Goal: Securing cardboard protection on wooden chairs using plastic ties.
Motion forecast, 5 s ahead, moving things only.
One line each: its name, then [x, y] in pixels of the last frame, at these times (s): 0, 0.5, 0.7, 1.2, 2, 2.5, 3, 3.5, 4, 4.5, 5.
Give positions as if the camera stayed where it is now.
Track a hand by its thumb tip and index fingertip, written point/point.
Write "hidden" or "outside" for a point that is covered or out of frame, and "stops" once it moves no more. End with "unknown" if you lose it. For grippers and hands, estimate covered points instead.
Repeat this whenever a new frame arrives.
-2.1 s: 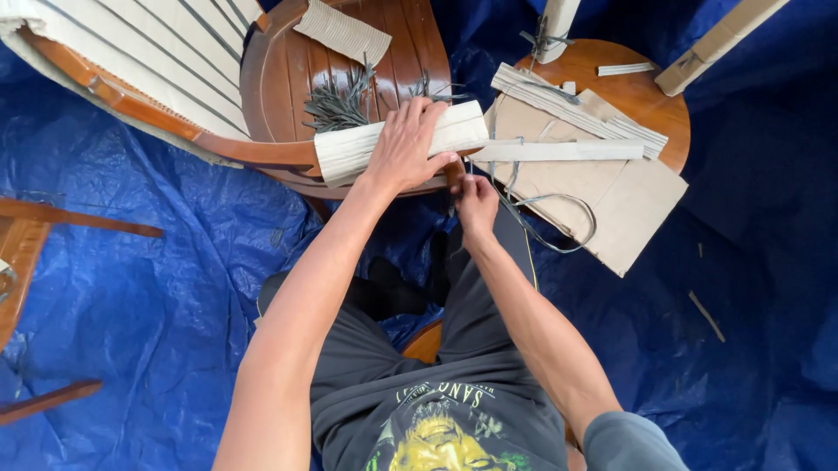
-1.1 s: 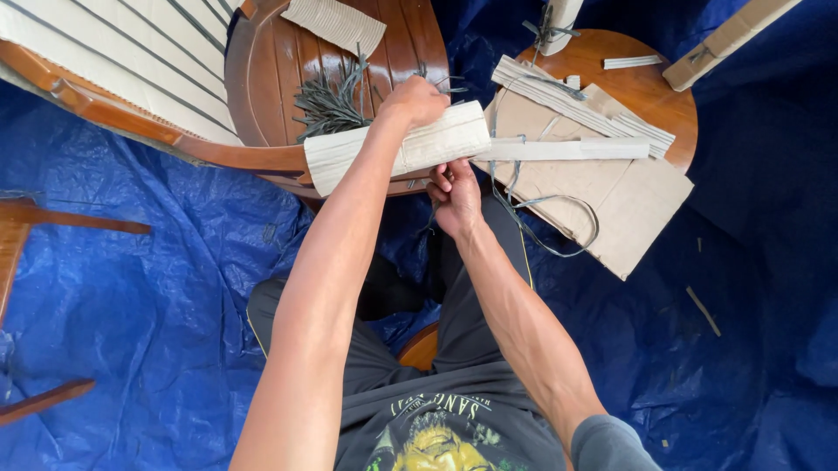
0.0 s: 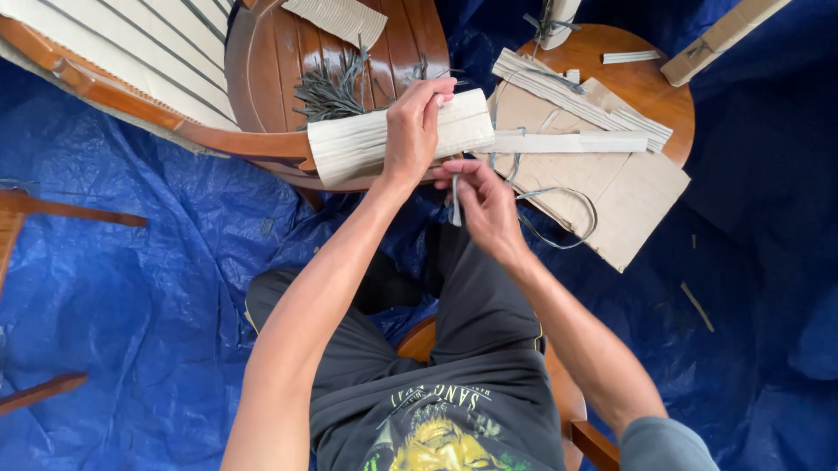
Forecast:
short grey plastic tie: [454, 194] [461, 119] [461, 124] [458, 117] [457, 117] [458, 112] [459, 125] [464, 128] [465, 125] [458, 112] [454, 119]
left hand: [438, 91]/[450, 77] [442, 110]/[452, 89] [444, 106]/[456, 83] [435, 103]/[419, 72] [451, 125]/[440, 123] [462, 133]/[441, 103] [454, 124]/[439, 101] [455, 122]/[440, 98] [458, 128]/[453, 122] [451, 158]/[456, 145] [456, 153]/[455, 143]
right hand: [462, 178]/[449, 164] [462, 93]/[469, 96] [459, 99]/[463, 99] [454, 99]/[458, 103] [453, 99]/[452, 102] [458, 103]/[465, 106] [463, 120]/[467, 110] [475, 126]/[468, 113] [481, 122]/[474, 112] [458, 78]/[467, 76] [454, 123]/[460, 111]

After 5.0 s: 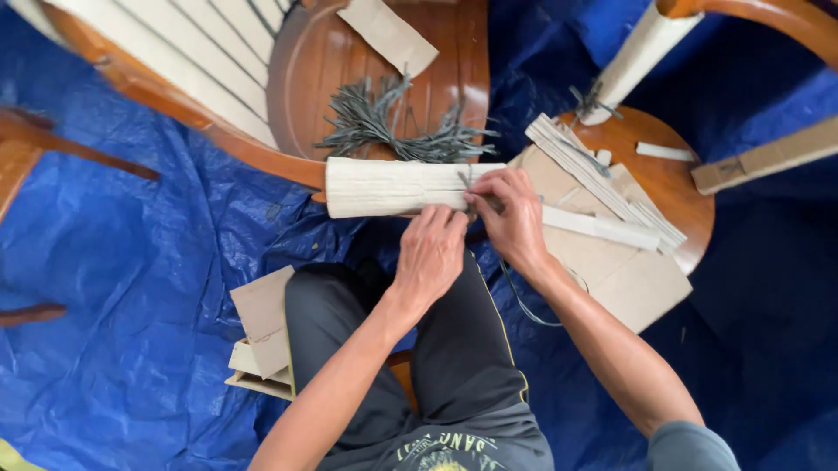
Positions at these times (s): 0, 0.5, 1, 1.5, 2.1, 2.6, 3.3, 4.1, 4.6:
left hand: [462, 227]/[463, 218] [463, 238]/[465, 226] [463, 235]/[469, 218] [463, 239]/[460, 234] [477, 208]/[465, 202] [475, 225]/[472, 220] [479, 214]/[478, 198] [476, 209]/[477, 191] [476, 211]/[474, 207]
right hand: [468, 195]/[476, 186] [483, 199]/[494, 203] [485, 202]/[496, 208] [482, 202]/[486, 198] [480, 210]/[482, 205] [481, 208]/[485, 209] [487, 216]/[487, 210] [483, 216]/[486, 206] [489, 214]/[495, 210]

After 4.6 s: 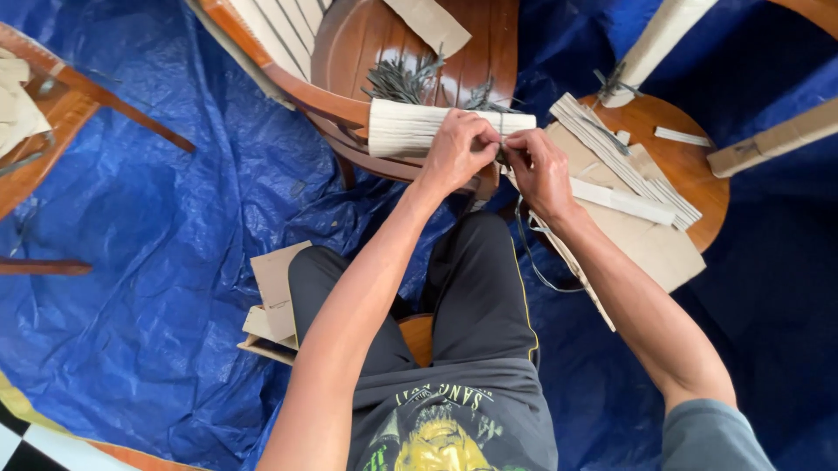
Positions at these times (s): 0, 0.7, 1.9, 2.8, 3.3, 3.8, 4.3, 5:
bundle of grey plastic ties: [419, 89] [419, 89] [419, 89] [418, 68] [409, 77] stops
long narrow cardboard strip: [605, 198] [605, 198] [605, 198] [605, 198] [605, 198] [605, 198] [597, 189] [627, 196]
left hand: [494, 148]/[493, 143] [454, 104]/[450, 95] [418, 89]/[410, 98] [420, 92]/[409, 102] [420, 89]/[409, 98] stops
right hand: [506, 151]/[512, 145] [547, 139]/[554, 134] [461, 110]/[463, 96] [436, 67]/[438, 57] [536, 132]/[553, 145] [539, 106]/[543, 108] [512, 153]/[531, 140] [579, 158]/[593, 144]

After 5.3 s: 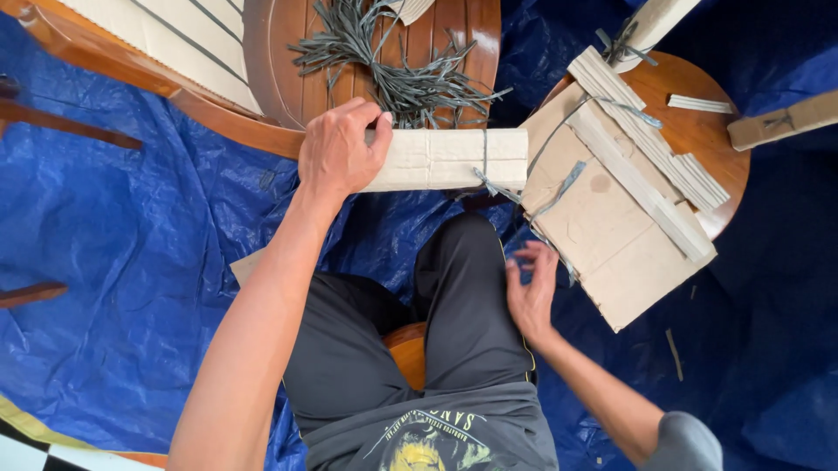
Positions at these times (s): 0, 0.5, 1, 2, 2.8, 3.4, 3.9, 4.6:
curved corrugated cardboard sleeve: [426, 160] [425, 159] [424, 160] [437, 176] [424, 171] [413, 207] [402, 244] [402, 244]
short grey plastic tie: hidden hidden hidden hidden hidden hidden [302, 387] [356, 405]
bundle of grey plastic ties: [375, 68] [375, 68] [375, 68] [379, 73] outside [368, 153] [352, 320] [428, 296]
long looped grey plastic strap: [540, 229] [529, 226] [654, 175] [644, 156] stops
left hand: [386, 114]/[375, 125] [386, 116]/[375, 125] [386, 113]/[376, 123] [381, 122]/[373, 134] [374, 126]/[355, 101] [296, 275]/[268, 262] [289, 397]/[286, 386] [339, 428]/[340, 424]
right hand: [512, 259]/[522, 247] [503, 239]/[503, 231] [686, 167]/[693, 171] [366, 85]/[391, 67] outside [381, 109]/[381, 123] [352, 301]/[347, 298] [426, 290]/[421, 289]

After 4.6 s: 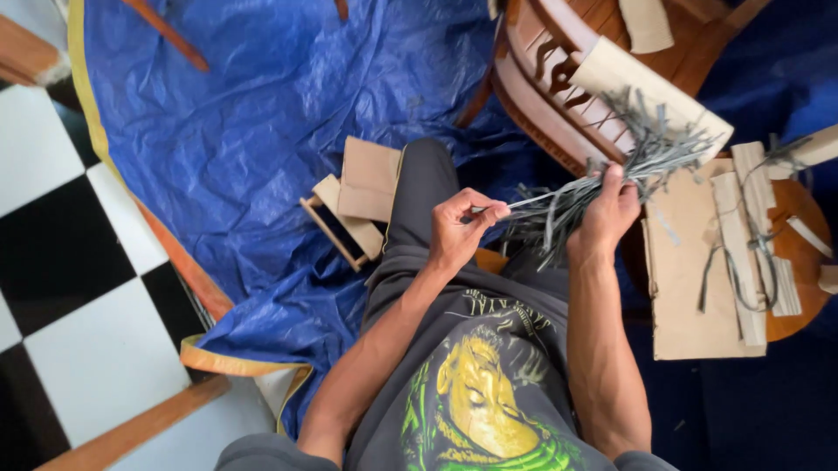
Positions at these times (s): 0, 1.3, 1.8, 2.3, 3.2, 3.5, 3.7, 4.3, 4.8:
short grey plastic tie: [534, 199] [506, 180] [537, 192] [718, 95] [628, 111] [605, 155] [614, 153] [646, 122] [672, 114]
bundle of grey plastic ties: [615, 177] [693, 75] [686, 53] stops
left hand: [502, 211]/[500, 212] [429, 209]/[427, 213] [515, 190]/[508, 193] [578, 148]/[581, 145] [602, 148]/[598, 129] [591, 166]/[591, 172] [599, 168]/[597, 176] [633, 148]/[623, 150] [687, 118]/[665, 114]
right hand: [616, 171]/[607, 173] [686, 8]/[679, 16] [572, 147]/[551, 153] [799, 91]/[780, 100] [629, 115]/[631, 116] [665, 106]/[663, 108] [677, 116]/[662, 114] [664, 124]/[663, 113] [653, 138]/[651, 128]

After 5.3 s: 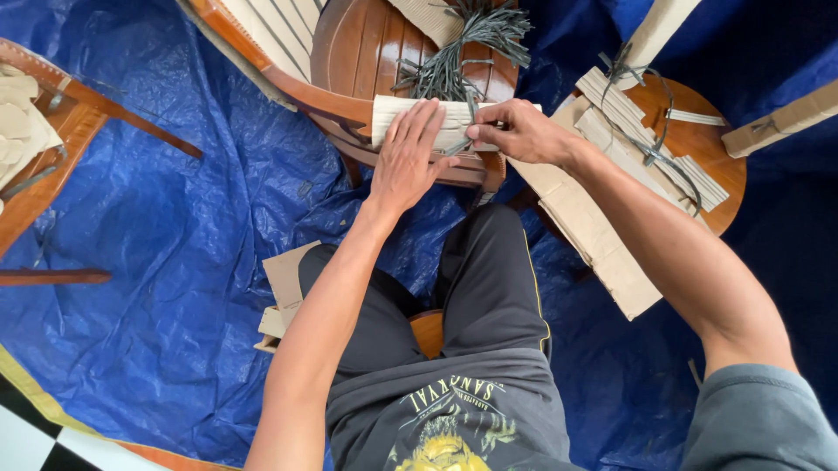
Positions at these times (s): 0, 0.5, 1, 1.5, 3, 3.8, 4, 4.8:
short grey plastic tie: [470, 131] [475, 136] [477, 150] [475, 138] [466, 137] [463, 134] [458, 140] [466, 133]
left hand: [455, 161]/[439, 108] [468, 148]/[473, 121] [469, 150]/[473, 133] [471, 151]/[465, 149] [469, 160]/[461, 164] [464, 165]/[453, 171] [463, 159]/[454, 166] [454, 160]/[454, 156]
right hand: [469, 133]/[480, 141] [481, 149]/[477, 141] [488, 160]/[472, 139] [478, 148]/[478, 140] [473, 147]/[478, 138] [469, 137]/[469, 126] [469, 145]/[467, 137] [465, 143]/[468, 143]

